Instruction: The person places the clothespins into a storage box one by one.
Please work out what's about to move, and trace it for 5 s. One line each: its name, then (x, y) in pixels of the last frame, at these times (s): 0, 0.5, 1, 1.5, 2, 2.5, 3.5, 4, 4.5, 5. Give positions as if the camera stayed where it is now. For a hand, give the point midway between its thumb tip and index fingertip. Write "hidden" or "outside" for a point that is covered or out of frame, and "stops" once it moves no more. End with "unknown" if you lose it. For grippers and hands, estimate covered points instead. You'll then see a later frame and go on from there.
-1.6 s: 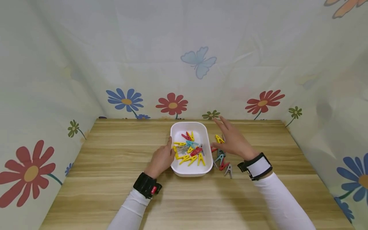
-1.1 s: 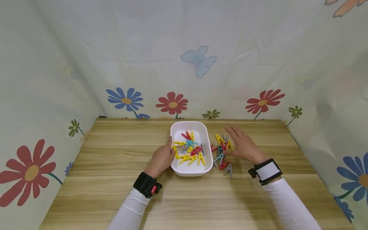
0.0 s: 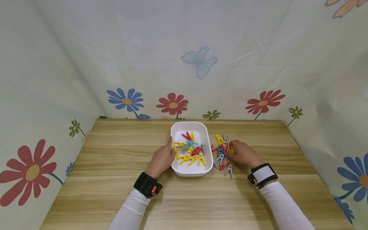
yellow clothespin: (231, 148) (229, 149) (231, 146) (219, 128) (197, 125) (185, 135) (178, 136) stops
right hand: (230, 150) (233, 152) (236, 148) (226, 131) (204, 128) (191, 137) (205, 137) (217, 153) (223, 163) (226, 167)

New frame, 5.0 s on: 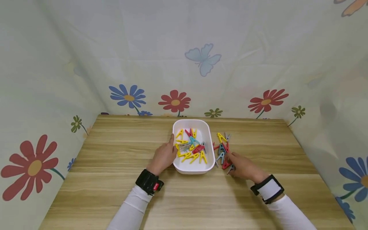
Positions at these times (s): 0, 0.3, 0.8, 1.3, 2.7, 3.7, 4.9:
gray clothespin: (231, 168) (232, 167) (233, 161) (232, 147) (195, 132) (185, 134) (185, 134)
right hand: (228, 166) (231, 164) (234, 160) (232, 148) (193, 134) (209, 129) (223, 158)

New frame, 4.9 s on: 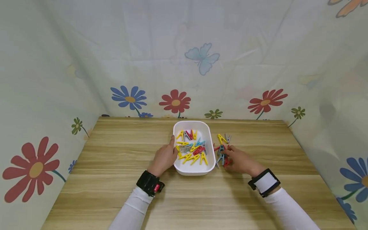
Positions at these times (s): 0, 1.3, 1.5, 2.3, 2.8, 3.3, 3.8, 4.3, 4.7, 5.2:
red clothespin: (226, 162) (229, 148) (227, 142) (200, 130) (192, 137) stops
right hand: (224, 158) (228, 149) (225, 142) (199, 132) (190, 133) unknown

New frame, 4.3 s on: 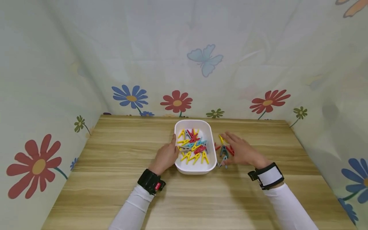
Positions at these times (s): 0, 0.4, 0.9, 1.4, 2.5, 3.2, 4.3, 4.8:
blue clothespin: (224, 161) (224, 161) (224, 161) (223, 162) (228, 143) (203, 131) (179, 138) (179, 138)
right hand: (223, 148) (222, 155) (220, 159) (223, 162) (226, 144) (201, 132) (194, 131) (221, 127)

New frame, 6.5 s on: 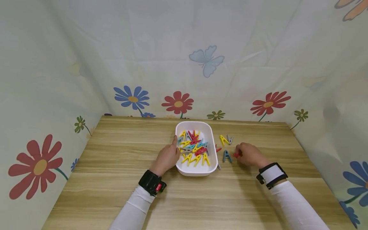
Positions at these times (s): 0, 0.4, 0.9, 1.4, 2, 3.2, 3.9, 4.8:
red clothespin: (236, 155) (242, 138) (229, 125) (205, 128) (193, 135) (189, 144) stops
right hand: (239, 155) (243, 140) (230, 127) (207, 130) (194, 134) (220, 122) (227, 135) (231, 146)

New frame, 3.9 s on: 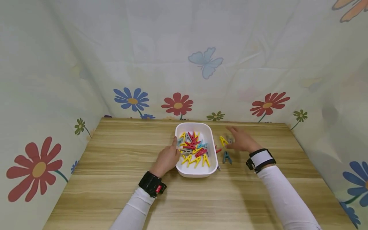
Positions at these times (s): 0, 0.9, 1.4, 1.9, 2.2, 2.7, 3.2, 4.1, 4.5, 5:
gray clothespin: (230, 141) (231, 144) (234, 135) (224, 124) (214, 125) (199, 136) (196, 144) hidden hidden hidden
right hand: (227, 135) (231, 146) (232, 136) (222, 126) (212, 128) (198, 137) (195, 143) (196, 138) (210, 141) (221, 151)

